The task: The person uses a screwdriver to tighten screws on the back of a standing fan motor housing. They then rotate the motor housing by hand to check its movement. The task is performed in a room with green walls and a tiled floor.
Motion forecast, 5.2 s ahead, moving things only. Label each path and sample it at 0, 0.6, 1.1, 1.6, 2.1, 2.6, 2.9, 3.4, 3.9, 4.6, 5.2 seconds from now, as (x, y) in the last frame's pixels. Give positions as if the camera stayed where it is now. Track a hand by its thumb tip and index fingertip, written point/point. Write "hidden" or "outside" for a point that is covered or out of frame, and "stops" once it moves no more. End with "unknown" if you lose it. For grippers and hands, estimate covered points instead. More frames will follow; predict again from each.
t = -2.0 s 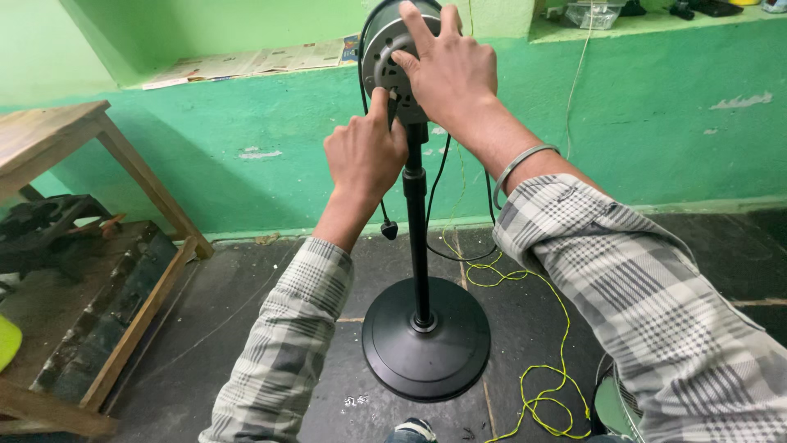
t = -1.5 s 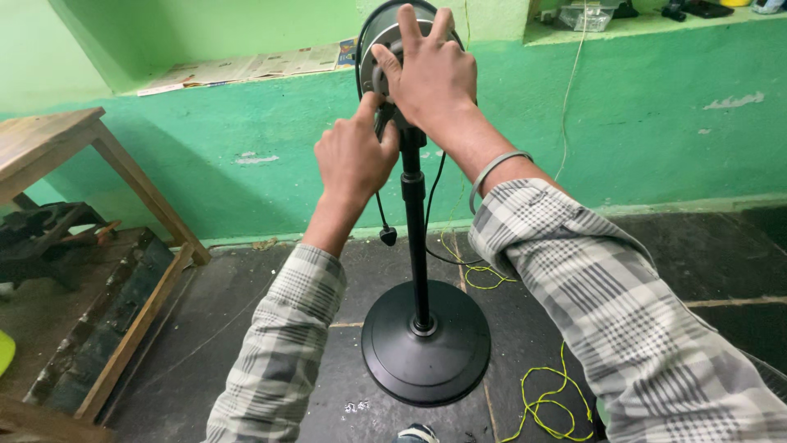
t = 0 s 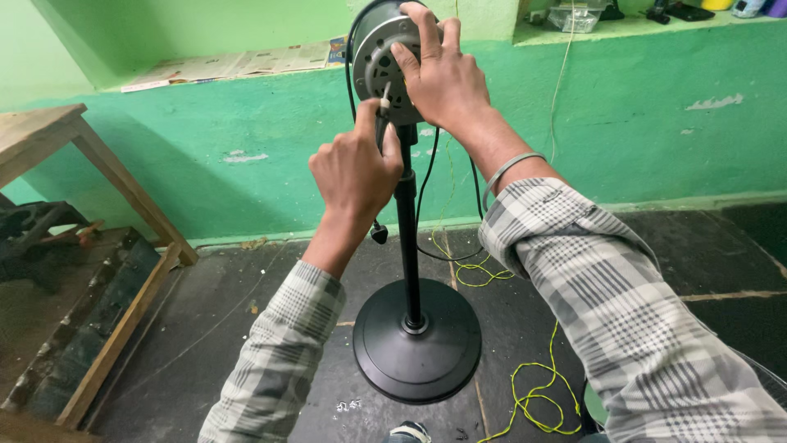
dark-handled hand tool: (381, 127) (382, 100) (382, 99) (382, 99) (382, 98) (381, 84) (382, 93) (382, 83) (385, 93) stops
left hand: (389, 129)/(375, 104) (384, 114)/(373, 94) (379, 94)/(374, 93) (379, 111)/(371, 89) (383, 118)/(371, 69) (386, 97)/(367, 79) (386, 104)/(371, 76) (384, 95)/(372, 73) (388, 102)/(374, 77) (383, 94)/(368, 72) (388, 103)/(375, 80)

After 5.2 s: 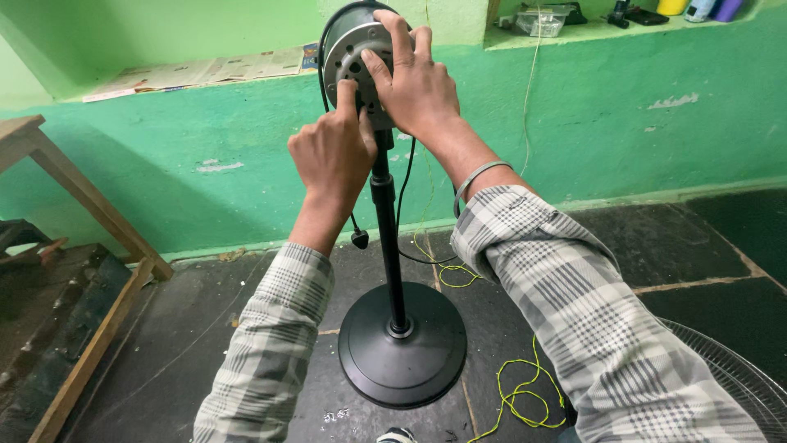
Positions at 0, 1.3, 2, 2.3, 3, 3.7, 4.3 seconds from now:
dark-handled hand tool: (359, 105) (353, 97) (354, 89) (357, 89) (355, 102) (354, 100) (342, 111)

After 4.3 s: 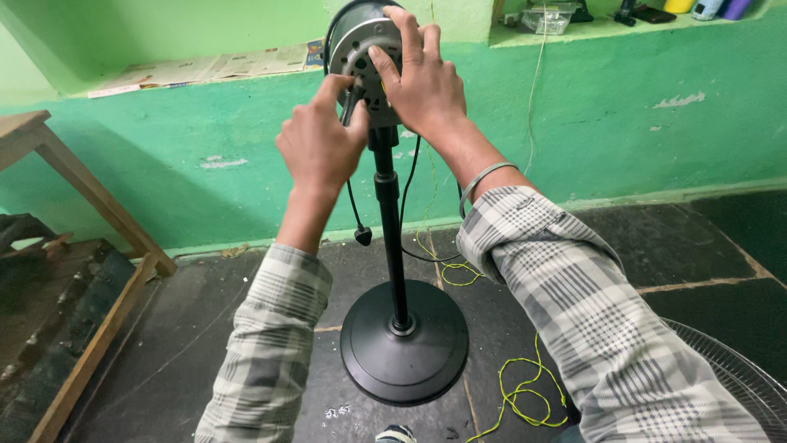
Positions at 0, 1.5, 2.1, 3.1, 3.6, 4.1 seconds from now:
right hand: (375, 52)/(391, 12) (376, 52)/(392, 10) (375, 51)/(394, 9) (374, 51)/(372, 12) stops

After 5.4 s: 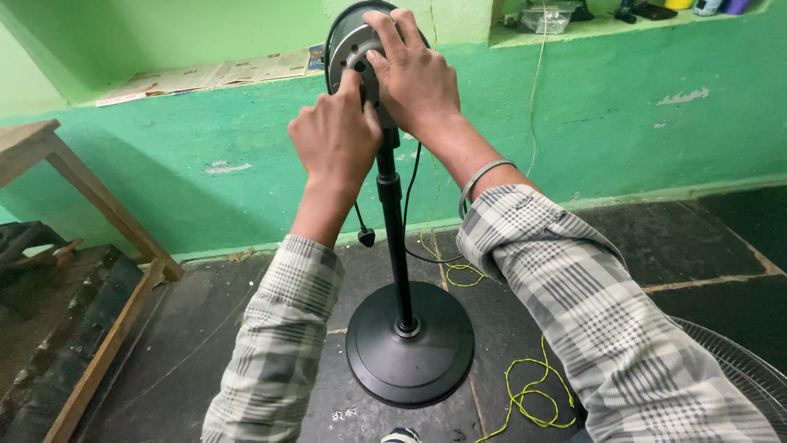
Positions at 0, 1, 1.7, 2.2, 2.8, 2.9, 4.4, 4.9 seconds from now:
dark-handled hand tool: (364, 96) (352, 104) (360, 105) (360, 119) hidden hidden hidden hidden
left hand: (367, 104)/(352, 88) (366, 103)/(352, 82) (368, 106)/(352, 84) (366, 119)/(353, 94) (356, 72)/(346, 77) (358, 70)/(346, 74) (356, 84)/(345, 75) (358, 89)/(352, 75)
right hand: (372, 54)/(371, 18) (373, 51)/(373, 15) (369, 54)/(370, 18) (372, 54)/(373, 18) (370, 56)/(374, 18) (370, 58)/(374, 18) (377, 68)/(373, 15) (389, 70)/(375, 12)

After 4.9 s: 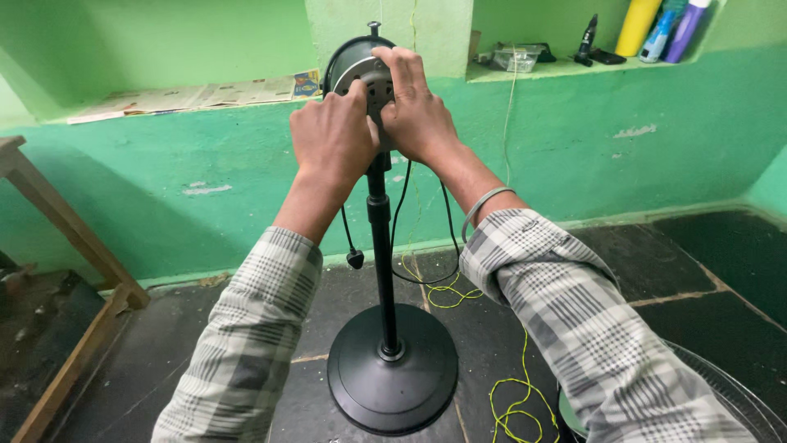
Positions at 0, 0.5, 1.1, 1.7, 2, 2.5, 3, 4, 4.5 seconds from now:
left hand: (361, 121)/(356, 108) (370, 119)/(354, 104) (363, 139)/(354, 115) (370, 142)/(358, 104) (374, 138)/(361, 108) (364, 138)/(356, 122) (359, 132)/(353, 111) (362, 132)/(355, 109) (366, 129)/(355, 111)

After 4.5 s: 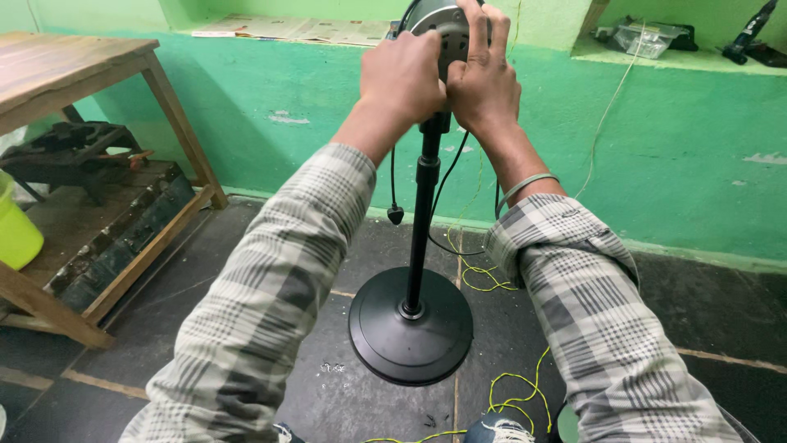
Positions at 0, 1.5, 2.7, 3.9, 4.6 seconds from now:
dark-handled hand tool: hidden (440, 74) (463, 78) (457, 42) (463, 55)
left hand: (430, 77)/(424, 56) (439, 99)/(426, 61) (440, 93)/outside (434, 38)/outside (424, 40)/(422, 1)
right hand: (463, 66)/(466, 3) (437, 62)/(431, 82) (455, 82)/(456, 57) (448, 52)/(470, 53) (448, 64)/(459, 53)

